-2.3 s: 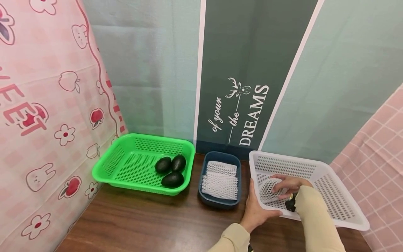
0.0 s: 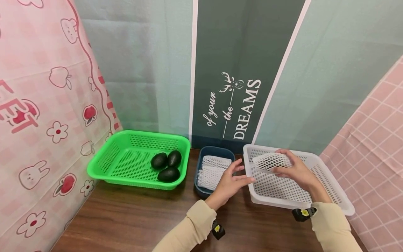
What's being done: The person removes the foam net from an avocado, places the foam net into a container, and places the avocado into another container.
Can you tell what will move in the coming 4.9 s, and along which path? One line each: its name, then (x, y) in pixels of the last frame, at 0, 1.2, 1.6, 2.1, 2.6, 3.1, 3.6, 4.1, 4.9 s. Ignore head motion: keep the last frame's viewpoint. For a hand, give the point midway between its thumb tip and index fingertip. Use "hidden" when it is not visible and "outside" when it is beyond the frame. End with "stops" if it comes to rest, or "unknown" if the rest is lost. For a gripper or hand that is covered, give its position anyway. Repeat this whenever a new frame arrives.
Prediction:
dark green avocado: (273, 162) (255, 176) (247, 178) (241, 178) (232, 179) (225, 186) (218, 195) (215, 202) (211, 214)
white foam net sleeve: (273, 162) (255, 176) (247, 178) (241, 178) (232, 179) (225, 186) (218, 195) (215, 202) (211, 214)
left hand: (253, 170) (239, 166) (240, 169) (235, 171) (226, 172) (218, 180) (212, 189) (209, 197) (206, 209)
right hand: (280, 163) (262, 176) (256, 179) (252, 176) (247, 177) (237, 186) (232, 195) (228, 203) (224, 215)

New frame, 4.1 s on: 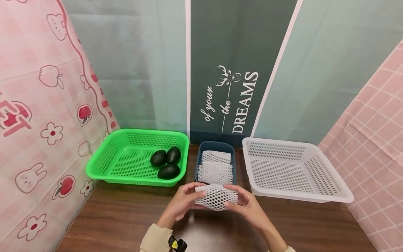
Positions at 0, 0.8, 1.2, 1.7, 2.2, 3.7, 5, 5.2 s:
dark green avocado: (216, 197) (213, 209) (213, 210) (212, 210) (211, 210) (209, 211) (197, 206) (192, 205)
white foam net sleeve: (216, 197) (213, 209) (213, 210) (212, 210) (211, 210) (211, 211) (227, 206) (230, 202)
left hand: (210, 193) (207, 205) (207, 205) (205, 207) (195, 208) (204, 214) (198, 208) (192, 208)
right hand: (229, 198) (225, 210) (224, 211) (224, 212) (226, 210) (226, 212) (240, 203) (243, 201)

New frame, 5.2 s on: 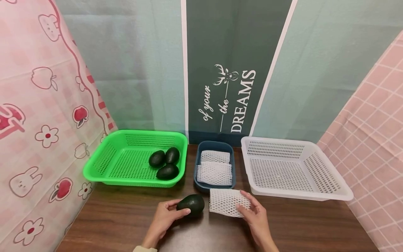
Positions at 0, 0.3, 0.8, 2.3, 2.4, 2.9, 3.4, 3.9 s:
dark green avocado: (191, 206) (182, 200) (163, 177) (143, 166) (143, 168) (145, 171) (147, 173) (147, 174)
white foam net sleeve: (229, 202) (224, 198) (221, 179) (213, 173) stops
left hand: (191, 208) (181, 203) (161, 181) (144, 166) (144, 167) (146, 172) (147, 174) (145, 176)
right hand: (242, 201) (239, 196) (236, 179) (224, 170) (224, 170) (221, 171) (220, 172) (219, 174)

